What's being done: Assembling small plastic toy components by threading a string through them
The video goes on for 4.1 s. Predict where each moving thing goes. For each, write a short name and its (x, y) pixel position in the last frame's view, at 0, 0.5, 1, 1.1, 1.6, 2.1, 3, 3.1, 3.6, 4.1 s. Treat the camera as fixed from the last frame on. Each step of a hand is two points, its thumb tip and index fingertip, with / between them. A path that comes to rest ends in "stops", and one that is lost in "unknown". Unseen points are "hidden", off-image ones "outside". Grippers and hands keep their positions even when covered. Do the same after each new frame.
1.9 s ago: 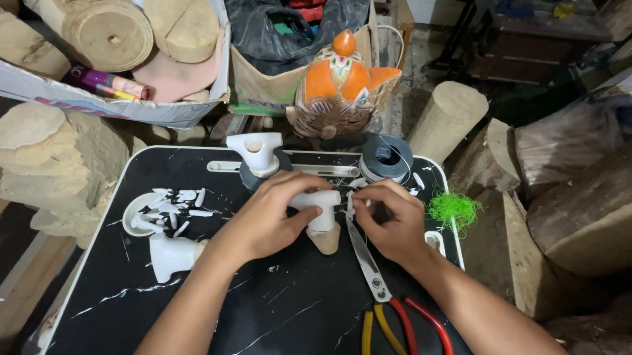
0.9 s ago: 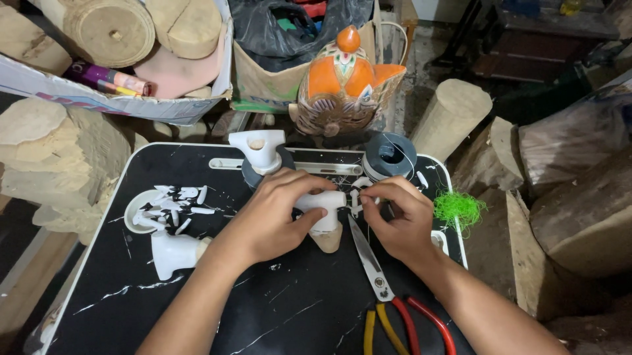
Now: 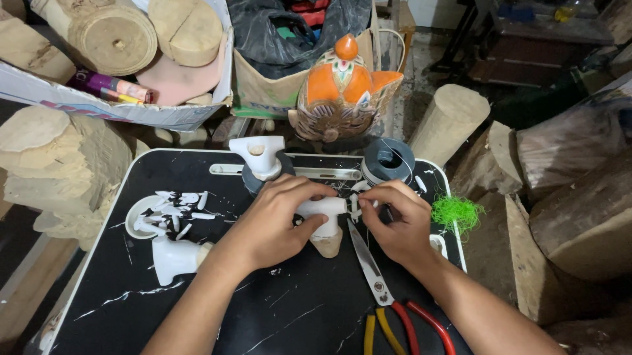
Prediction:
right hand: (360, 198)/(360, 196) (359, 197)/(359, 196) (358, 198)/(359, 196) (357, 198)/(358, 197) (356, 201)/(356, 199) (355, 204)/(355, 203) (356, 213)/(357, 203) stops

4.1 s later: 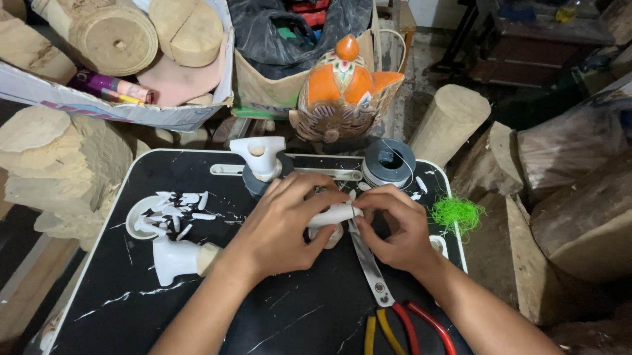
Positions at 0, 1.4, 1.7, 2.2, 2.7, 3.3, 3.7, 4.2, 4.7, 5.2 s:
white puppet torso with wooden base: (329, 218) (329, 219) (329, 220) (328, 222) (327, 223) (327, 223) (326, 223) (327, 223) (326, 223) (310, 214)
small white jointed puppet arm: (354, 218) (354, 217) (356, 217) (357, 219) (357, 220) (358, 221) (358, 222) (358, 222) (356, 221) (339, 209)
left hand: (333, 226)/(345, 199) (352, 212)/(354, 201) (355, 214)/(355, 201) (352, 212)/(356, 204) (352, 213)/(355, 204) (352, 213)/(356, 204) (350, 212)/(356, 205) (352, 213)/(356, 205) (351, 212)/(356, 206) (334, 205)/(338, 193)
right hand: (353, 214)/(355, 207) (359, 207)/(361, 207) (358, 208)/(360, 209) (365, 204)/(367, 204) (364, 206)/(364, 206) (363, 207)/(367, 195) (365, 208)/(366, 203) (366, 208)/(367, 206) (365, 208)/(363, 202) (374, 192)/(369, 189)

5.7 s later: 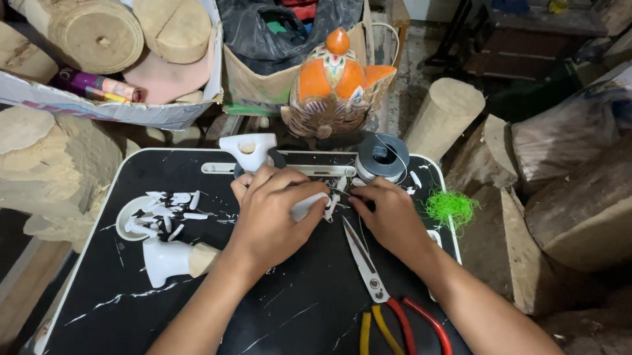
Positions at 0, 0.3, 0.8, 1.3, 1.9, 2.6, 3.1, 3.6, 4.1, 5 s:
thin white string: (358, 210) (365, 200) (384, 169) (380, 167) (384, 168) (383, 167) (382, 166) (382, 166) (383, 166) (388, 163)
left hand: (325, 201)/(325, 190) (322, 199)/(330, 186) (324, 200)/(328, 187) (325, 199)/(326, 189) (330, 204)/(333, 195) stops
right hand: (354, 200)/(350, 193) (367, 179)/(366, 178) (409, 166)/(412, 159) (406, 163)/(408, 157) (412, 162)/(416, 156) (409, 162)/(412, 157) (408, 161)/(411, 156) (408, 161)/(411, 156) (407, 162)/(408, 155) (413, 159)/(417, 154)

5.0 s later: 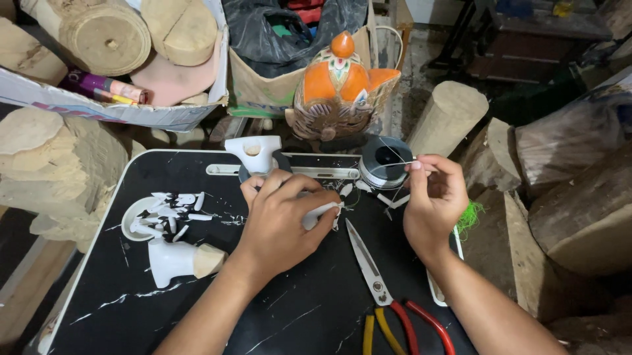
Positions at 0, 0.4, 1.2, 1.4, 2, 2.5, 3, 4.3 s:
thin white string: (392, 165) (392, 174) (391, 170) (391, 170) (390, 171) (390, 170) (390, 170) (406, 177)
right hand: (417, 161)/(421, 156) (418, 163)/(423, 158) (416, 162)/(419, 157) (416, 161)/(419, 157) (415, 162)/(418, 159) (414, 162)/(418, 158) (415, 162)/(418, 158) (426, 163)/(436, 149)

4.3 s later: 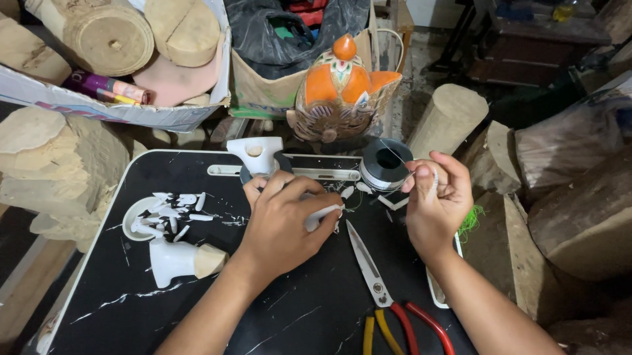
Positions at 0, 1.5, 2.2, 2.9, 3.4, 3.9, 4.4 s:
thin white string: (407, 179) (415, 187) (417, 189) (415, 192) stops
right hand: (426, 166)/(437, 152) (443, 181)/(460, 172) (444, 182)/(462, 176) (433, 183)/(454, 177) (432, 190)/(453, 187) stops

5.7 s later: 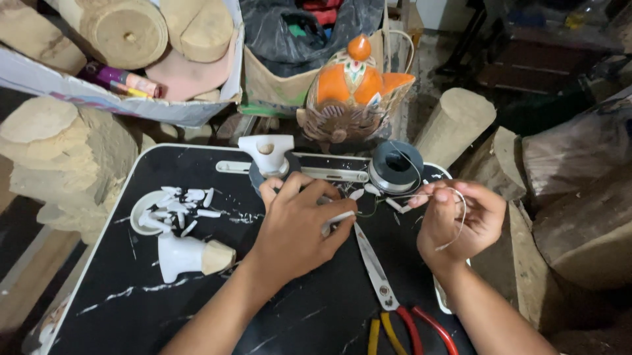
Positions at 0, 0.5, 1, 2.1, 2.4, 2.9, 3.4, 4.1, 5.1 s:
white puppet torso with wooden base: (327, 225) (327, 224) (322, 220) (319, 215) stops
thin white string: (423, 195) (424, 194) (411, 181) (388, 186) (377, 178) (377, 179) (376, 188) (371, 187) (370, 187)
left hand: (353, 217)/(355, 213) (349, 217)/(353, 210) (345, 212)/(351, 205) (341, 208)/(347, 201) (342, 209)/(346, 198) (340, 205)/(345, 193) (344, 206)/(350, 193) stops
right hand: (443, 190)/(462, 186) (443, 187)/(463, 184) (406, 174)/(408, 171) (389, 185)/(387, 182) (387, 186)/(387, 178) (385, 184)/(380, 180) (385, 188)/(381, 185) (380, 188)/(375, 186) (379, 188)/(374, 188)

